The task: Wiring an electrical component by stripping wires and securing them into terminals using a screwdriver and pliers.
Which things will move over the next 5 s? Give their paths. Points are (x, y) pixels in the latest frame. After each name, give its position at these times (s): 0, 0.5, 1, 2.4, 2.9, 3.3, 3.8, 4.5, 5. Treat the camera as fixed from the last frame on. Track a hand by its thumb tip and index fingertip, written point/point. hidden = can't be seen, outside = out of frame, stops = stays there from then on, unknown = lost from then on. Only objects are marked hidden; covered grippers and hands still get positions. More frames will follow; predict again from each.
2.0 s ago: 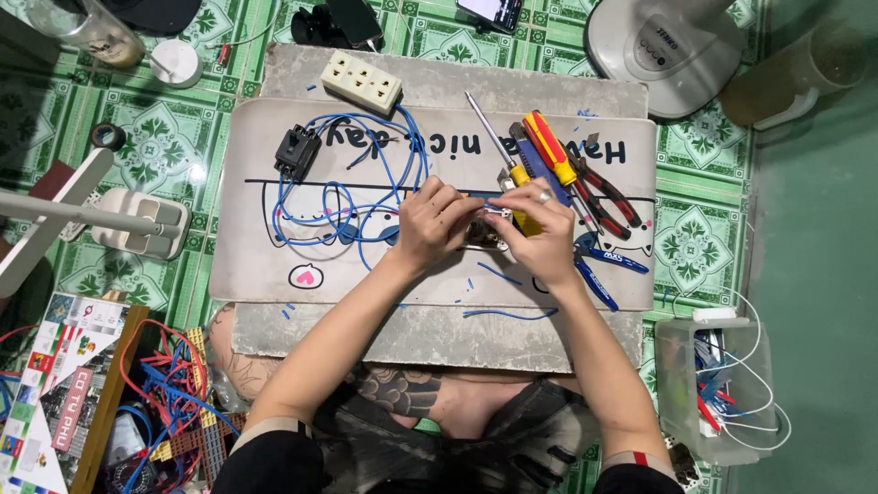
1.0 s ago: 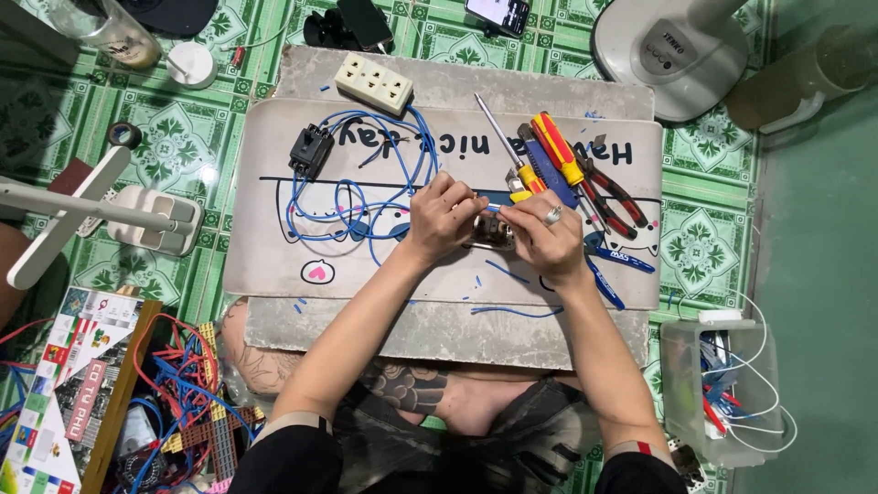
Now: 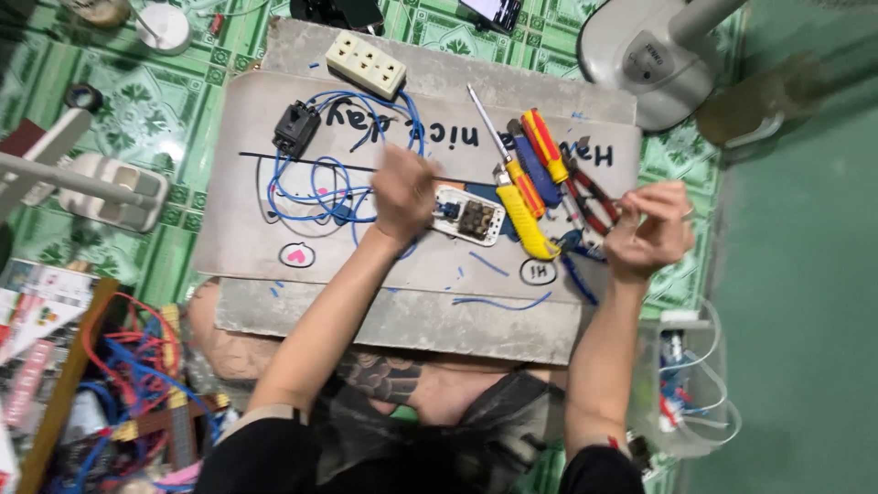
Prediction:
short blue wire: (459, 190) (437, 178) (424, 177) (436, 165) (441, 169) (442, 177) (421, 158) (411, 163) (413, 167)
yellow utility knife: (525, 221) (525, 221) (525, 221) (525, 221) (525, 221) (525, 221) (528, 208) (568, 175) (487, 210)
left hand: (432, 168)/(430, 182) (457, 178)/(454, 167) (440, 172)/(442, 166) (468, 182)/(467, 181) (464, 175)/(464, 178) (472, 177)/(462, 175) (454, 159)/(451, 153) (448, 159)/(442, 159) (455, 165)/(447, 164)
right hand: (625, 200)/(628, 197) (557, 161)/(562, 147) (485, 174)/(487, 148) (479, 185)/(482, 177) (494, 176)/(492, 178) (483, 183)/(485, 176) (524, 223)/(532, 209) (575, 188)/(572, 162) (492, 207)/(495, 187)

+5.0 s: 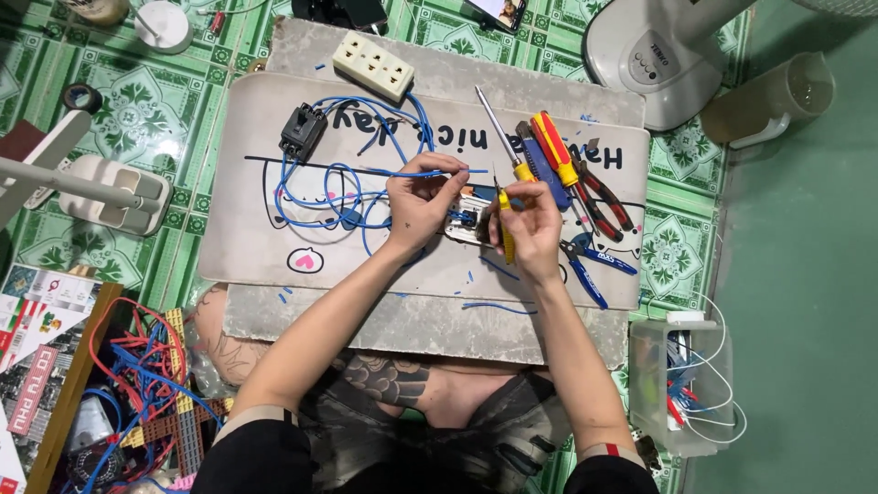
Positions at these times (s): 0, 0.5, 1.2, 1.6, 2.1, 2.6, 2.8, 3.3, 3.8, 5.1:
short blue wire: (425, 173) (426, 187) (425, 186) (422, 184) (418, 184) (425, 193) (413, 228) (458, 192) (470, 189) (469, 188)
yellow utility knife: (505, 220) (507, 232) (503, 232) (508, 227) (509, 229) (535, 239) (523, 243) (514, 226) (508, 223) (495, 223)
left hand: (468, 171)/(460, 169) (477, 185)/(465, 181) (474, 185)/(463, 182) (473, 183)/(460, 182) (475, 188)/(458, 184) (402, 155)/(446, 172) (455, 213)/(455, 198) (470, 194)/(471, 191) (469, 183)/(469, 194) (467, 184)/(464, 194)
right hand: (504, 212)/(507, 192) (491, 220)/(496, 169) (491, 218)/(490, 172) (487, 220)/(491, 174) (487, 223)/(489, 180) (510, 232)/(506, 191) (495, 241)/(490, 201) (487, 224)/(485, 184) (484, 223)/(489, 180) (479, 227)/(486, 185)

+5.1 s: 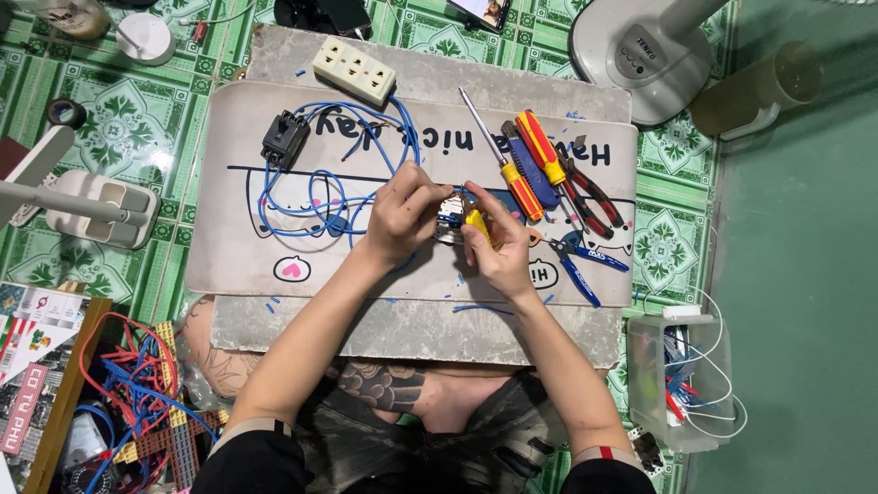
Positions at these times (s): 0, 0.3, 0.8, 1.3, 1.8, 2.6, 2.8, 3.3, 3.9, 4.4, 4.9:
left hand: (452, 186)/(448, 195) (462, 188)/(462, 188) (457, 183)/(459, 189) (455, 187)/(456, 190) (458, 190)/(456, 192) (462, 186)/(467, 185) (461, 186)/(464, 188) (460, 186)/(454, 193) (454, 187)/(450, 198) (454, 189)/(450, 201) (445, 182)/(446, 186)
right hand: (466, 228)/(472, 186) (474, 225)/(481, 184) (471, 225)/(478, 184) (470, 225)/(478, 181) (470, 226)/(479, 182) (470, 223)/(482, 182) (469, 221)/(479, 180) (465, 225)/(477, 182) (466, 226)/(480, 179) (463, 225)/(476, 181) (483, 213)/(505, 167)

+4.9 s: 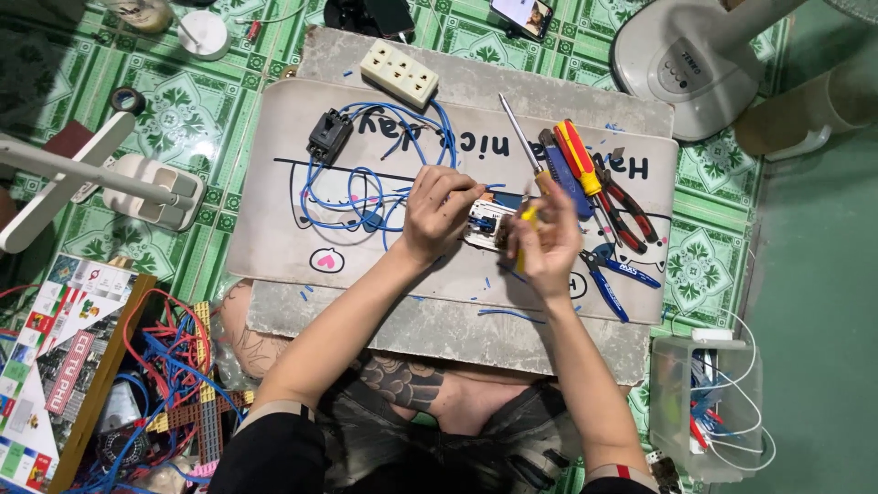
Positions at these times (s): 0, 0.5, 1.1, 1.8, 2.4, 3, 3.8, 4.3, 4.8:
short blue wire: (490, 188) (492, 197) (494, 207) (513, 206) (511, 216) stops
yellow utility knife: (527, 226) (533, 217) (550, 226) stops
left hand: (482, 186)/(482, 190) (484, 201)/(481, 205) (491, 207)/(495, 207) (500, 219)/(504, 210) (509, 216)/(500, 216) (509, 211)/(500, 215) (505, 211)/(497, 221) (501, 220)/(496, 220) (493, 234)/(493, 225)
right hand: (516, 219)/(542, 175) (516, 200)/(534, 178) (518, 209)/(518, 215) (525, 201)/(521, 212) (511, 218)/(508, 229) (506, 221)/(509, 221) (513, 218)/(505, 239) (511, 225)/(506, 246) (512, 219)/(509, 214)

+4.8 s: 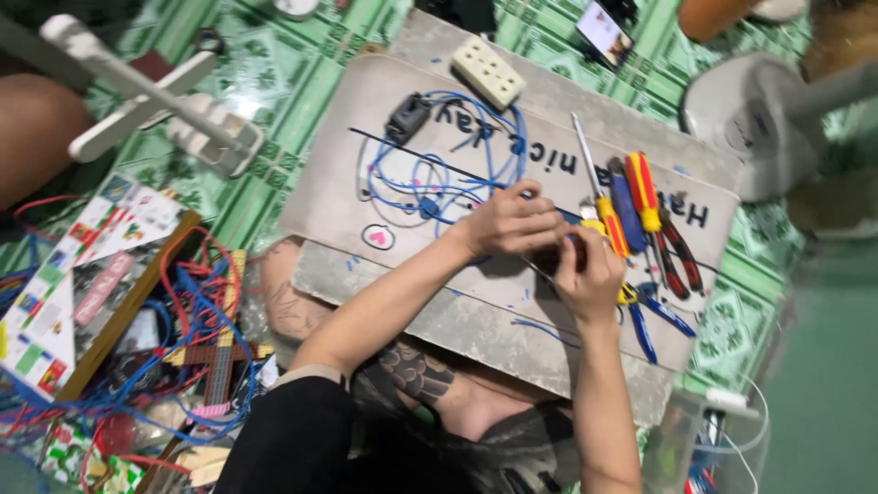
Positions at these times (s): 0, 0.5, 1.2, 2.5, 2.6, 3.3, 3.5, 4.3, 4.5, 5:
short blue wire: (568, 231) (569, 232) (571, 234) (589, 208) (594, 213) hidden hidden (578, 216) (570, 214) (611, 177)
white open-backed socket module: (545, 259) (545, 259) (545, 259) (545, 259) (545, 259) (564, 216) (567, 214) (569, 216) stops
left hand: (562, 244)/(558, 235) (563, 253)/(556, 236) (575, 235)/(563, 233) (587, 209)/(585, 216) (586, 213)/(595, 215) (553, 211)/(567, 219) (562, 203)/(557, 217) (591, 218)/(588, 220) (587, 229)/(593, 224) (579, 213)/(564, 200)
right hand: (571, 234)/(569, 230) (574, 233)/(567, 260) (581, 233)/(560, 264) (651, 225)/(655, 230) (627, 230)/(630, 235) (566, 232)/(596, 210) (566, 228)/(594, 203) (571, 230)/(587, 205) (580, 231)/(599, 207) (579, 236)/(617, 208)

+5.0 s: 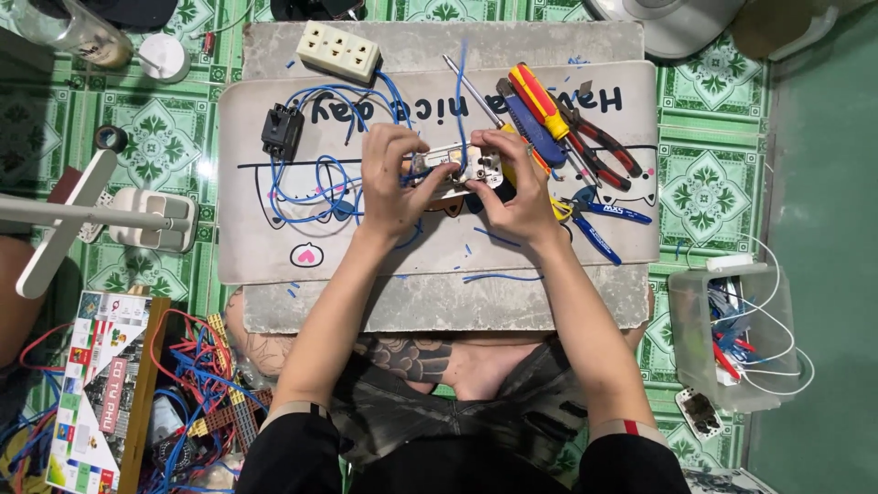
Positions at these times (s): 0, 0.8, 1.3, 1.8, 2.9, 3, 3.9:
short blue wire: (461, 110) (511, 217) (375, 162) (395, 143) (415, 152) (398, 155) (379, 165)
left hand: (451, 157)/(426, 152) (476, 214)/(473, 190) (445, 155)/(448, 152) (457, 166)/(458, 163) (458, 174)/(461, 168) (455, 172)/(458, 170) (457, 193)/(455, 189)
right hand: (467, 178)/(482, 137) (471, 177)/(484, 134) (466, 179)/(489, 134) (466, 182)/(489, 136) (467, 184)/(484, 138) (467, 184)/(485, 139) (461, 190)/(479, 157)

